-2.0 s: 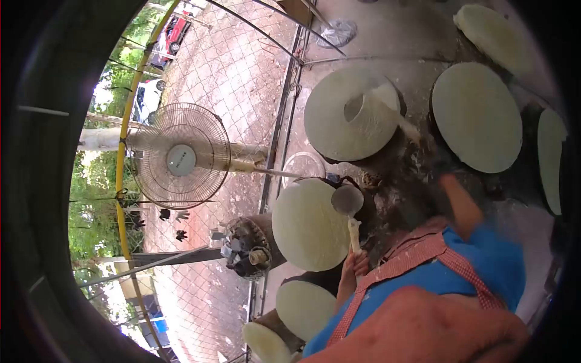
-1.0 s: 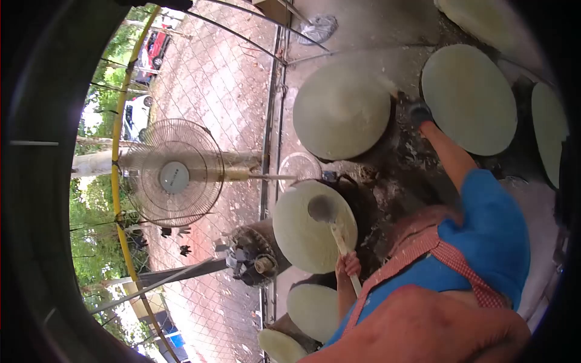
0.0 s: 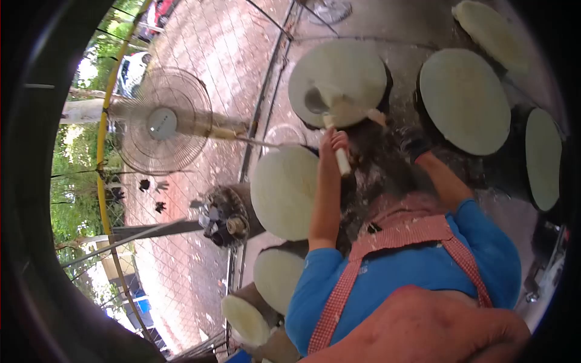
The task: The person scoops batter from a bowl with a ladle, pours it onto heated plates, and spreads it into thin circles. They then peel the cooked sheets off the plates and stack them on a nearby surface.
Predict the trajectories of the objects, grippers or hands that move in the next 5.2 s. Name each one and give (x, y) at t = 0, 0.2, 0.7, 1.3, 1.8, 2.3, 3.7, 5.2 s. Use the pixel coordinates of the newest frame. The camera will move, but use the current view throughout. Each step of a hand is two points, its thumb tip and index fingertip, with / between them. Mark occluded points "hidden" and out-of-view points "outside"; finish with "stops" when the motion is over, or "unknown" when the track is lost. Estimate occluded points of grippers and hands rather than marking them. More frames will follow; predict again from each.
metal ladle with pale handle: (330, 127) (336, 166) (377, 205) (446, 229) (434, 234) (430, 233) (451, 225) (451, 201)
long flat wooden spatula: (365, 111) (368, 126) (426, 133) (513, 186) (524, 162) (515, 91) (455, 43) hidden
left hand: (333, 127)/(334, 133) (337, 170)/(339, 177) (378, 215)/(377, 223) (443, 234)/(440, 244) (431, 240)/(427, 251) (429, 239)/(427, 250) (453, 233)/(457, 242) (451, 209)/(451, 220)
right hand: (396, 135)/(395, 129) (410, 151)/(410, 143) (462, 188)/(462, 181) (520, 229)/(524, 222) (520, 214)/(524, 209) (517, 116)/(518, 113) (467, 51)/(465, 45) unknown

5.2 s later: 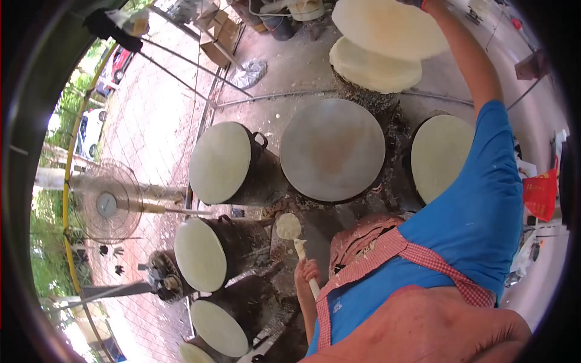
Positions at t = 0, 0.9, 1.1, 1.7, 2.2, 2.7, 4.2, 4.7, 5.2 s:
metal ladle with pale handle: (300, 251) (299, 260) (292, 296) (280, 341) (266, 327) (264, 325) (270, 217) (277, 238) (286, 334)
long flat wooden spatula: hidden (334, 75) (295, 146) (249, 267) (226, 287) (191, 293) (426, 66) (403, 57) (309, 124)
thin round pancake sheet: (390, 25) (373, 62) (373, 62) (373, 62) (373, 62) (373, 62) hidden hidden hidden
thin round pancake sheet: (200, 255) (200, 255) (200, 255) (200, 255) (200, 255) (193, 257) (377, 56) (367, 52) (344, 96)
left hand: (302, 258)/(303, 267) (303, 264)/(307, 273) (293, 297)/(297, 300) (284, 342)/(289, 345) (273, 331)/(276, 332) (269, 328)/(273, 331) (270, 224)/(269, 235) (279, 247)/(280, 255) (290, 328)/(293, 329)
right hand: outside (363, 88)/(364, 79) (314, 149)/(314, 144) (277, 255)/(275, 247) (242, 264)/(234, 260) (199, 265)/(197, 262) (411, 72)/(414, 75) (398, 70)/(397, 74) (295, 142)/(296, 142)

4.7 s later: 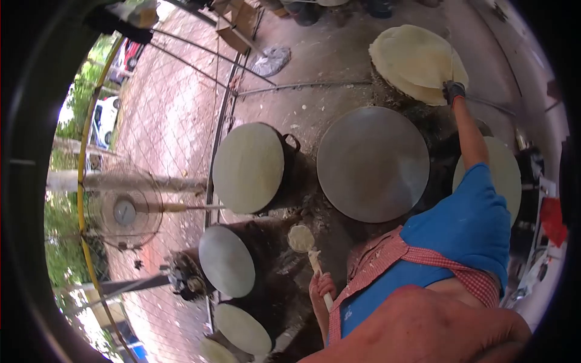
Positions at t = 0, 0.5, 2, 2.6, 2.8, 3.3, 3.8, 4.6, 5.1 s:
metal ladle with pale handle: (315, 263) (313, 344) outside outside outside outside outside outside outside
long flat wooden spatula: (452, 67) (350, 135) outside outside outside outside (200, 340) outside outside
thin round pancake sheet: (418, 58) (394, 111) hidden hidden hidden hidden hidden hidden hidden
thin round pancake sheet: outside outside outside outside outside outside (223, 353) stops
left hand: (316, 273)/(318, 281) (317, 340)/(320, 341) outside outside outside outside outside outside outside
right hand: (445, 80)/(444, 84) (333, 152)/(334, 152) outside outside outside outside (210, 342)/(213, 337) outside outside

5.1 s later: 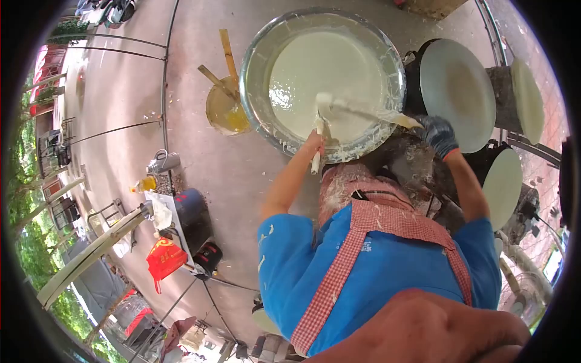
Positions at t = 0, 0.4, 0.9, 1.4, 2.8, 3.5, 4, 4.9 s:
metal ladle with pale handle: (320, 125) (324, 112) (156, 46) (416, 121) (494, 53) (394, 97) (377, 119) (379, 147)
long flat wooden spatula: (377, 114) (407, 120) (453, 19) (436, 132) (486, 120) (478, 113) (474, 105) (483, 106)
left hand: (326, 135)/(325, 133) (327, 119)/(324, 123) (187, 83)/(214, 123) (403, 135)/(394, 151) (480, 75)/(488, 50) (378, 121)/(385, 96) (370, 147)/(370, 121) (384, 171)/(370, 146)
right hand: (414, 132)/(415, 123) (431, 159)/(438, 146) (472, 138)/(482, 119) (446, 188)/(440, 182) (478, 142)/(478, 136) (463, 145)/(466, 138) (482, 141)/(480, 138) (492, 127)/(489, 124)

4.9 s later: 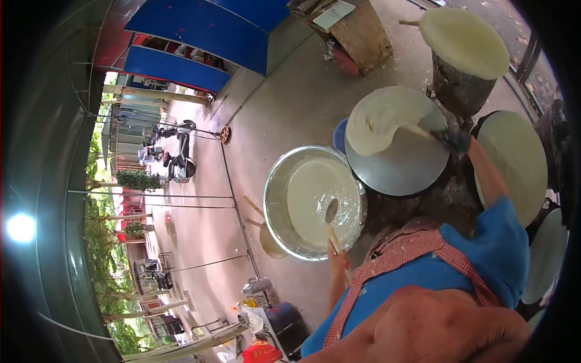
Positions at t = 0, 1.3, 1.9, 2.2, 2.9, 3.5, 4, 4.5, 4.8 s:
metal ladle with pale handle: (333, 238) (324, 260) (287, 282) (292, 288) (334, 264) (339, 262) (325, 254) (335, 223) (360, 195)
long flat wooden spatula: (413, 129) (450, 185) (419, 208) (400, 208) (409, 193) (399, 165) (431, 169) (445, 161) (447, 170)
left hand: (344, 251)/(328, 239) (332, 275)/(324, 262) (290, 299)/(294, 302) (295, 302)/(299, 298) (329, 274)/(330, 281) (335, 269)/(339, 274) (323, 261)/(327, 258) (333, 229)/(331, 236) (370, 200)/(365, 202)
right hand: (436, 134)/(434, 134) (482, 181)/(482, 181) (425, 246)/(427, 240) (411, 243)/(414, 238) (428, 222)/(431, 215) (422, 187)/(427, 180) (441, 194)/(442, 185) (450, 191)/(452, 184) (455, 205)/(456, 199)

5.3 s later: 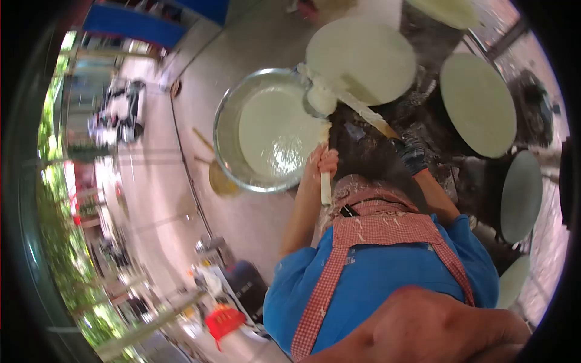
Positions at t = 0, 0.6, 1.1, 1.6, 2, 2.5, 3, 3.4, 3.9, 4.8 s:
metal ladle with pale handle: (324, 136) (275, 169) (220, 154) (188, 168) (293, 146) (508, 223) (533, 186) (555, 175) (498, 157) (494, 173)
long flat wooden spatula: (356, 105) (296, 149) (291, 137) (261, 122) (365, 142) (487, 255) (523, 241) (527, 232) (528, 195) (535, 227)
left hand: (322, 143)/(322, 150) (280, 168)/(279, 170) (223, 158)/(226, 164) (191, 177)/(195, 188) (289, 158)/(284, 174) (505, 219)/(506, 232) (526, 187)/(534, 184) (544, 179)/(557, 173) (483, 166)/(490, 154) (481, 189)/(491, 168)
right hand: (396, 142)/(396, 131) (324, 143)/(327, 136) (319, 157)/(320, 143) (316, 138)/(312, 131) (391, 200)/(393, 195) (453, 294)/(455, 295) (501, 262)/(503, 261) (511, 244)/(511, 241) (510, 226)/(509, 225) (522, 239)/(521, 236)

